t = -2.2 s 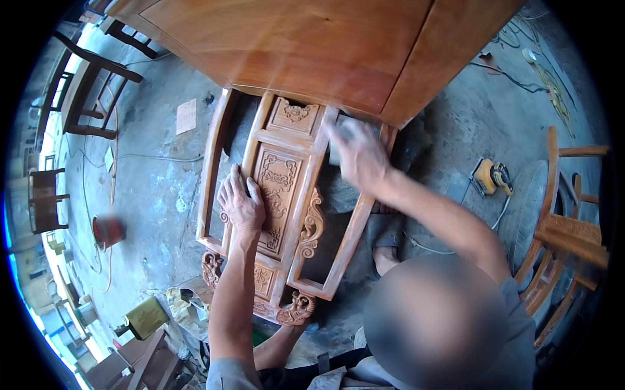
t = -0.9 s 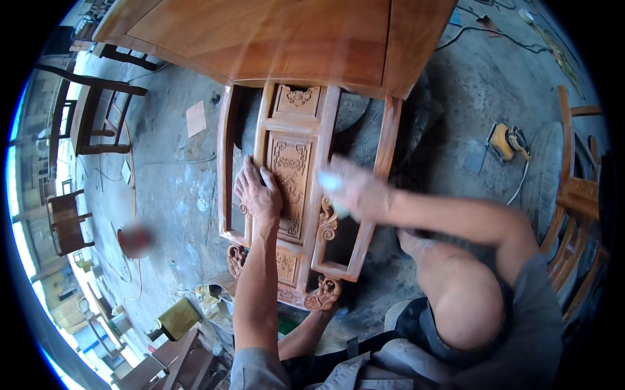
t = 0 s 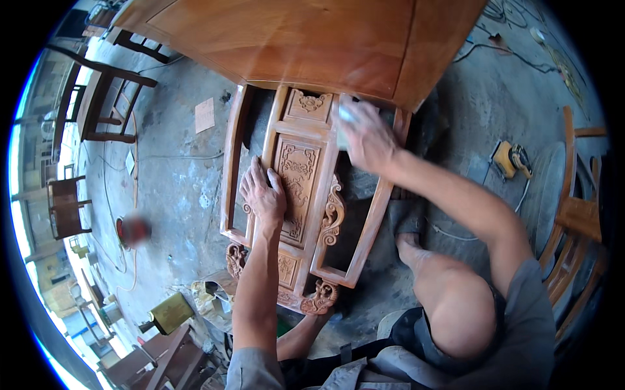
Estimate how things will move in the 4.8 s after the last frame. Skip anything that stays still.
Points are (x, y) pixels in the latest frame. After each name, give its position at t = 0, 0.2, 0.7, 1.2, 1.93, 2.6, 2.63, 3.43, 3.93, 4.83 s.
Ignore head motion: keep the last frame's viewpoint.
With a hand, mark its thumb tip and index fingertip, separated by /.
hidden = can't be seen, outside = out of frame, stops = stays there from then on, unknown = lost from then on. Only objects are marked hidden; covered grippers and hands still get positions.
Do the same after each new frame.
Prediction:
folded pale sandpaper: (345, 124) (325, 146) (329, 150) (293, 133) (287, 140) (341, 150) (346, 137) (351, 127) (355, 122) (356, 220)
right hand: (347, 135)/(335, 111) (334, 158)/(320, 133) (330, 160)/(317, 133) (296, 141)/(288, 118) (298, 150)/(287, 127) (345, 154)/(331, 129) (348, 144)/(335, 120) (359, 140)/(339, 117) (356, 153)/(336, 128) (354, 238)/(354, 178)

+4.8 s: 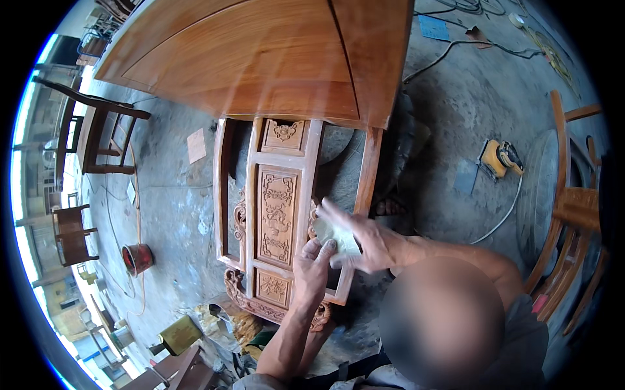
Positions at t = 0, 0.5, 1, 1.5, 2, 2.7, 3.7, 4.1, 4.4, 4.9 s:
folded pale sandpaper: (338, 240) (340, 245) (331, 251) (244, 174) (268, 169) (263, 169) (313, 148) (311, 145) (302, 160) (309, 163)
left hand: (331, 243)/(334, 235) (311, 225)/(325, 214) (342, 271)/(322, 211) (256, 170)/(259, 155) (271, 168)/(280, 153) (272, 170)/(289, 154) (317, 147)/(308, 133) (316, 138)/(308, 122) (306, 158)/(299, 145) (316, 155)/(307, 142)
right hand: (335, 258)/(329, 201) (344, 222)/(343, 220) (330, 230)/(339, 244) (408, 115)/(414, 100) (404, 107)/(415, 98) stops

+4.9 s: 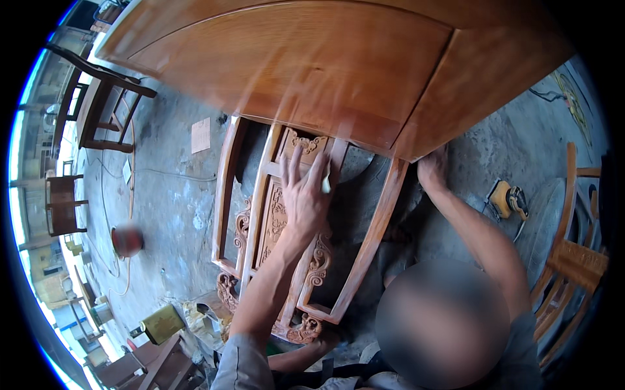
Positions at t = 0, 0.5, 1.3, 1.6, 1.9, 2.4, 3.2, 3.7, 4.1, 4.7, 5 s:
folded pale sandpaper: (325, 180) (317, 186) (299, 179) (300, 177) (300, 177) (319, 170) (294, 154) (291, 156) (295, 152) (287, 149) (288, 141)
left hand: (333, 173)/(326, 157) (314, 182)/(319, 155) (294, 186)/(306, 158) (292, 184)/(308, 156) (296, 183)/(310, 157) (317, 170)/(323, 143) (285, 160)/(303, 131) (282, 171)/(291, 137) (288, 169)/(292, 137) (283, 162)/(282, 133) (286, 146)/(283, 127)

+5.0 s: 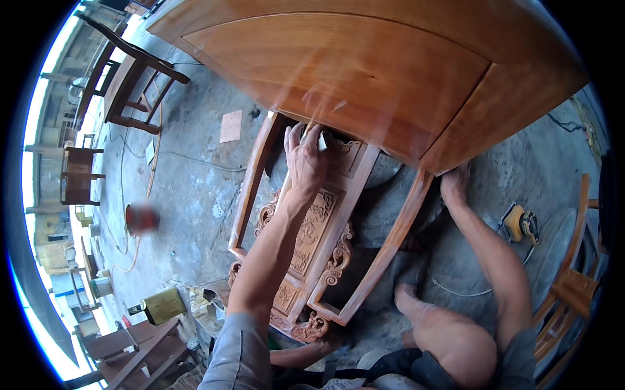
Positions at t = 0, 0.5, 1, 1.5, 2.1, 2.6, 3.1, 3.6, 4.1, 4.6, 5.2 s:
folded pale sandpaper: (321, 141) (315, 162) (323, 169) (331, 165) (329, 177) (332, 180) (316, 165) (308, 160) (324, 150) (330, 141) (332, 138)
left hand: (320, 145)/(319, 127) (309, 164)/(311, 155) (318, 171)/(323, 164) (323, 176)/(329, 146) (318, 182)/(329, 153) (329, 179)/(334, 154) (317, 169)/(332, 148) (313, 161)/(325, 144) (314, 163)/(312, 131) (329, 148)/(318, 127) (333, 147)/(320, 125)

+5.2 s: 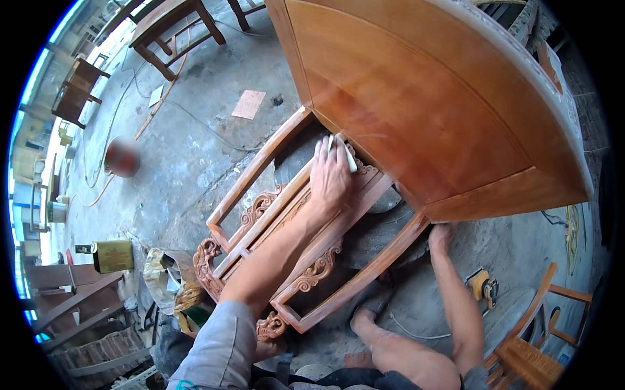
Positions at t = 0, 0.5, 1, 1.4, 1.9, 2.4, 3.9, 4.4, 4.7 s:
folded pale sandpaper: (347, 157) (334, 173) (338, 161) (323, 180) (301, 205) (310, 186) (272, 236) (253, 257) (262, 245)
left hand: (345, 165)/(341, 140) (330, 174)/(331, 147) (327, 173)/(326, 145) (310, 191)/(312, 165) (288, 212)/(298, 181) (303, 192)/(310, 164) (262, 249)/(268, 223) (253, 254)/(255, 229) (261, 247)/(264, 221)
right hand: (440, 207)/(452, 202) (441, 210)/(452, 206) (441, 205)/(451, 202) (442, 206)/(455, 203) (441, 208)/(454, 204) (443, 208)/(455, 204) (452, 195)/(451, 193) stops

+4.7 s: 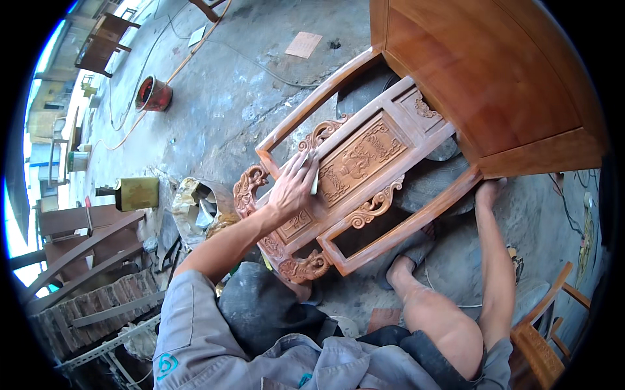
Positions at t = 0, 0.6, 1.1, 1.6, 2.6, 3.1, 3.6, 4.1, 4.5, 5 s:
folded pale sandpaper: (314, 176) (359, 138) (302, 188) (303, 185) (312, 212) (299, 203) (323, 236) (294, 186) (299, 206) (322, 237)
left hand: (312, 179)/(320, 151) (346, 146)/(359, 119) (298, 190)/(309, 162) (295, 196)/(301, 168) (305, 216)/(318, 192) (296, 207)/(305, 182) (311, 236)/(322, 214) (294, 209)/(302, 181) (294, 209)/(312, 188) (315, 242)/(325, 219)

